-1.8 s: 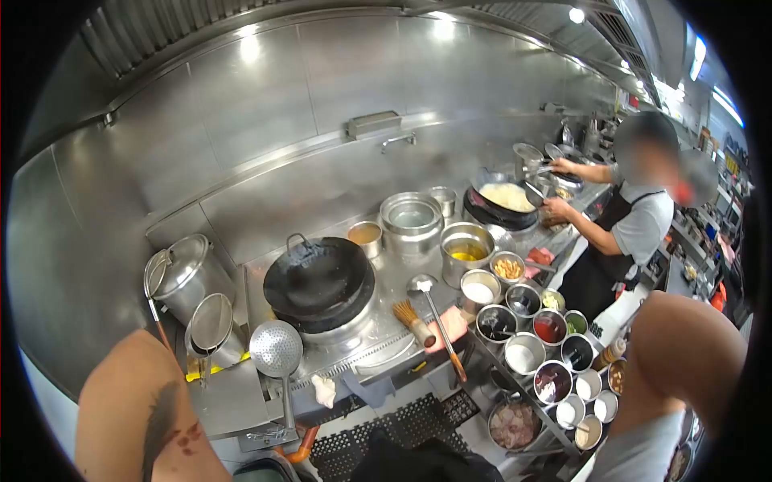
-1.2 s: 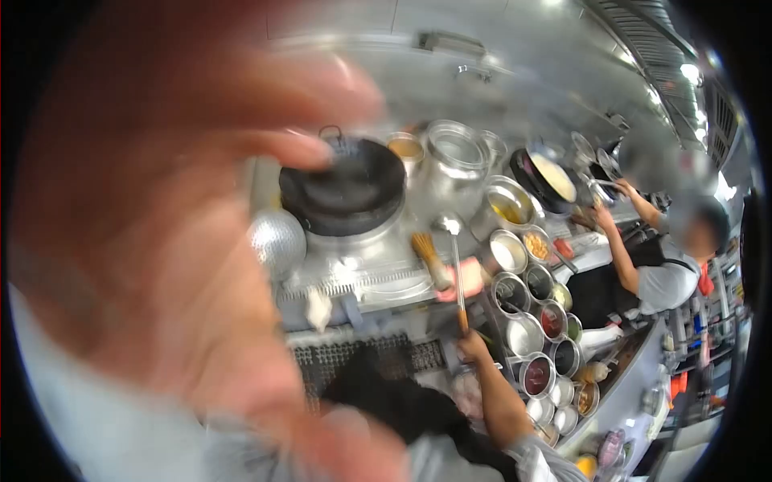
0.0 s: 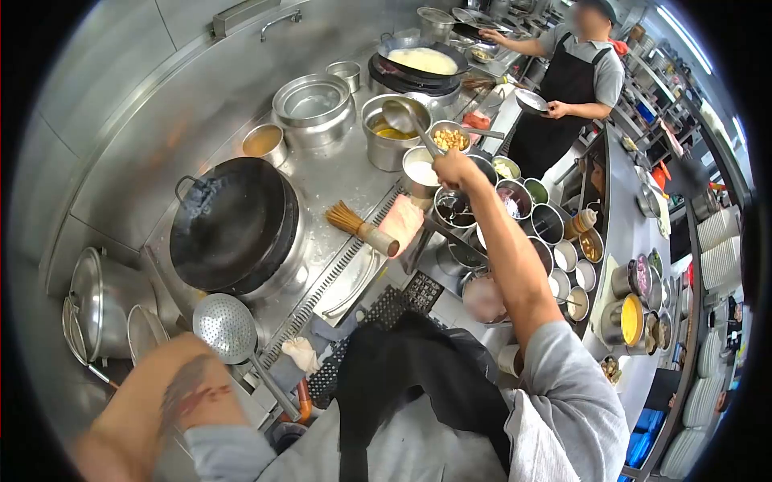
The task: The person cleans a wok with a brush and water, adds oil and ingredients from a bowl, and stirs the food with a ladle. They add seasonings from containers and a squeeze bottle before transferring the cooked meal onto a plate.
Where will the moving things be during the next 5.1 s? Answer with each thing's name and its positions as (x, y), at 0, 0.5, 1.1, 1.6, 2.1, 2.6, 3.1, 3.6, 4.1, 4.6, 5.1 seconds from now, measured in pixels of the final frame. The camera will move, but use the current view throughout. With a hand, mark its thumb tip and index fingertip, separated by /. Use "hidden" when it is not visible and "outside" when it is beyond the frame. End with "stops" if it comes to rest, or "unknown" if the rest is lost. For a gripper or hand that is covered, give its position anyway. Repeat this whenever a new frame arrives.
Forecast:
long steel ladle with wooden grip: hidden (308, 116) (458, 264) (637, 380) (559, 339) (494, 283) (486, 277) (494, 331) (418, 286) (415, 258) (486, 335)
small steel ingredient bowl: hidden hidden (635, 418) (640, 435) (577, 404) (432, 370) (441, 355) (454, 315) (289, 288) (200, 224) (469, 269)

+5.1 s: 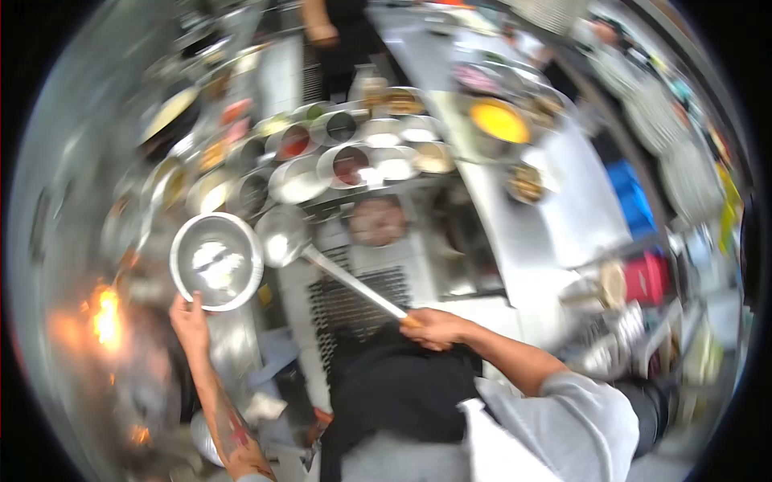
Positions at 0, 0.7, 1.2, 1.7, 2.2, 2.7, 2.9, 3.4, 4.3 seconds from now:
long steel ladle with wooden grip: (339, 272) (393, 240) (335, 212) (348, 215) (296, 288) (155, 342) (151, 302) (232, 190) (273, 136)
small steel ingredient bowl: (216, 261) (567, 221) stops
left hand: (202, 292)/(204, 290) (421, 270)/(421, 276) (422, 452)/(426, 455) (408, 428)/(413, 428) (400, 408)/(401, 409) (352, 413)/(360, 414) (278, 404)/(283, 405) (163, 350)/(165, 353) (165, 351)/(166, 353)
right hand: (401, 332)/(405, 333) (430, 274)/(429, 278) (348, 222)/(353, 221) (376, 224)/(375, 228) (394, 266)/(383, 278) (221, 338)/(212, 323) (233, 317)/(225, 308) (277, 221)/(280, 222) (307, 155)/(307, 157)

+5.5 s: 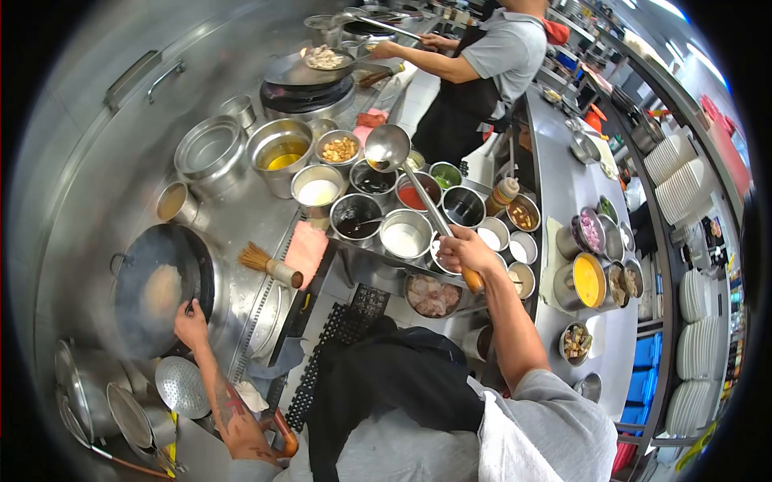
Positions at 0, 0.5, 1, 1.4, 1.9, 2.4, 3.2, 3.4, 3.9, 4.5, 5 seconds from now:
long steel ladle with wooden grip: (425, 199) (208, 260) (321, 215) (484, 207) (446, 239) (277, 225) (246, 301) (381, 301) (459, 302) (460, 308) (491, 271)
small dark sauce spoon: (368, 222) (368, 222) (368, 222) (365, 215) (360, 206) hidden hidden hidden hidden hidden hidden
small metal seasoning spoon: (507, 281) (507, 281) (507, 281) (507, 281) (507, 281) (507, 281) (507, 281) (507, 281) (502, 278) (499, 236) (551, 257)
left hand: (195, 301)/(186, 304) (215, 328)/(206, 323) (369, 273)/(368, 269) (366, 210)/(363, 207) (332, 207)/(334, 206) (233, 277)/(215, 271) (263, 347)/(267, 350) (364, 364)/(368, 366) (447, 353)/(444, 357) (452, 356)/(449, 360) (479, 305)/(475, 309)
right hand: (441, 242)/(439, 240) (255, 291)/(251, 273) (360, 243)/(340, 248) (512, 257)/(499, 250) (480, 268)/(471, 269) (330, 312)/(326, 279) (411, 315)/(410, 318) (512, 289)/(517, 293) (517, 278)/(510, 279) (513, 235)/(508, 239) (562, 261)/(554, 263)

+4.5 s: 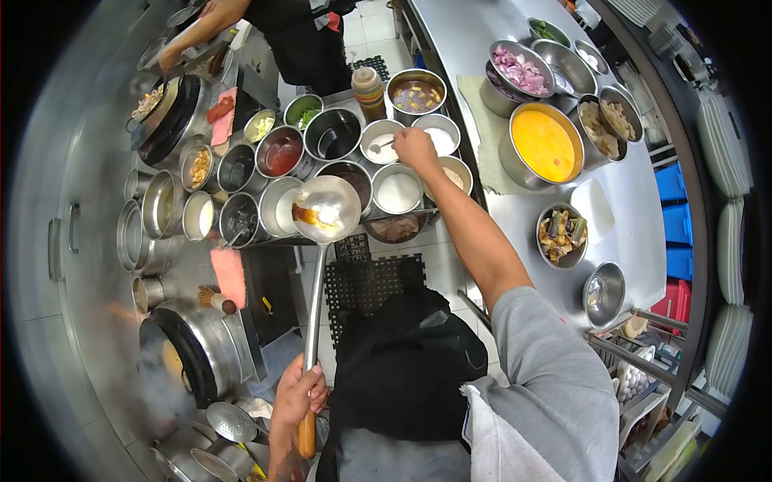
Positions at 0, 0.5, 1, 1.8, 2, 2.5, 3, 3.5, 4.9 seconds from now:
long steel ladle with wooden grip: (315, 301) (320, 244) (327, 239) (451, 149) (567, 168) (493, 144) (117, 359) (165, 390) (163, 397)
squeeze bottle with colored bands: (369, 94) (369, 94) (369, 94) (369, 94) (369, 94) (262, 110) (202, 426) (179, 436) (200, 457)
small metal seasoning spoon: (382, 146) (452, 144) (452, 190) (451, 193) (451, 193) (451, 193) hidden hidden hidden
left hand: (319, 365)/(319, 370) (317, 301)/(317, 306) (317, 305)/(319, 310) (435, 230)/(433, 214) (386, 97)/(348, 81) (270, 114)/(242, 96) (213, 441)/(195, 433) (190, 444)/(181, 447) (198, 457)/(198, 458)
right hand: (399, 134)/(401, 140) (475, 142)/(469, 147) (480, 187)/(472, 190) (438, 281)/(426, 271) (549, 297)/(548, 270) (508, 301)/(506, 270) (163, 381)/(153, 362) (186, 394)/(186, 383) (176, 385)/(169, 380)

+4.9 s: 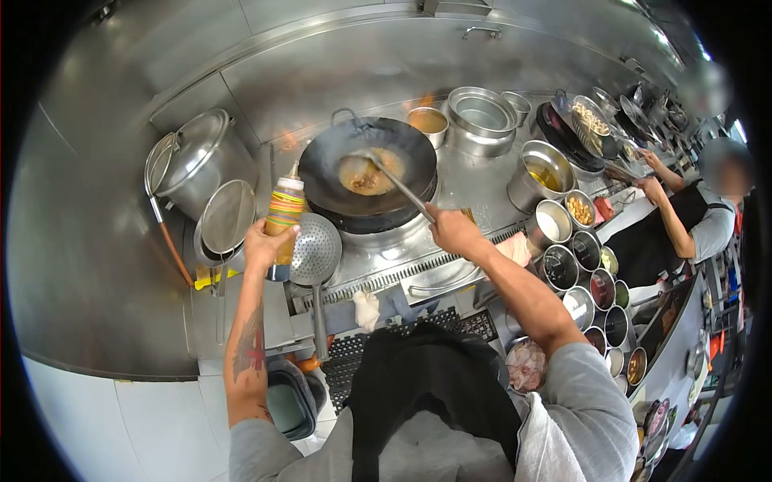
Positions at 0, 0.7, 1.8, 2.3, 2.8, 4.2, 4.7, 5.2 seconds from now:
long steel ladle with wooden grip: (398, 184) (414, 167) (407, 179) (413, 185) (393, 181) (548, 280) (618, 336) (608, 257)
squeeze bottle with colored bands: (283, 223) (283, 206) (276, 198) (264, 209) (264, 220) (657, 309) (641, 348) (639, 347)
left hand: (297, 229)/(285, 222) (298, 210)/(286, 202) (290, 205)/(280, 194) (278, 215)/(266, 204) (279, 228)/(267, 218) (654, 329)/(659, 302) (637, 361)/(640, 338) (597, 335)/(599, 325)
right hand: (438, 220)/(431, 202) (432, 207)/(431, 192) (421, 203)/(420, 188) (449, 221)/(445, 201) (420, 212)/(419, 195) (544, 352)/(540, 337) (591, 399)/(594, 386) (597, 301)/(601, 294)

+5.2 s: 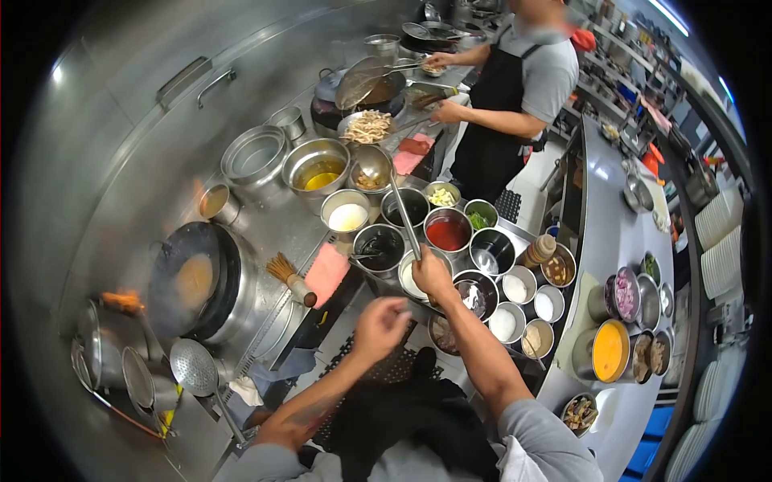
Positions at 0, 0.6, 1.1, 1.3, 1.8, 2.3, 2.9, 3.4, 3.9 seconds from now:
long steel ladle with wooden grip: (401, 211) (374, 216) (380, 214) (377, 222) (364, 212) (188, 298) (178, 287) (210, 287) (371, 248)
black wok with loop handles: (189, 280) (189, 280) (189, 280) (189, 280) (189, 280) (185, 285) (177, 287) (174, 287) (183, 278)
left hand: (407, 317)/(404, 304) (239, 359)/(235, 353) (229, 351)/(227, 346) (230, 349)/(228, 344) (217, 352)/(214, 346) (201, 307)/(199, 308) (199, 310)/(200, 313) (201, 308)/(201, 315) (323, 240)/(327, 243)
right hand: (417, 263)/(423, 249) (378, 257)/(382, 256) (389, 261)/(392, 258) (385, 262)/(390, 259) (370, 260)/(375, 256) (227, 309)/(217, 291) (203, 299)/(196, 286) (247, 325)/(250, 321) (399, 301)/(403, 275)

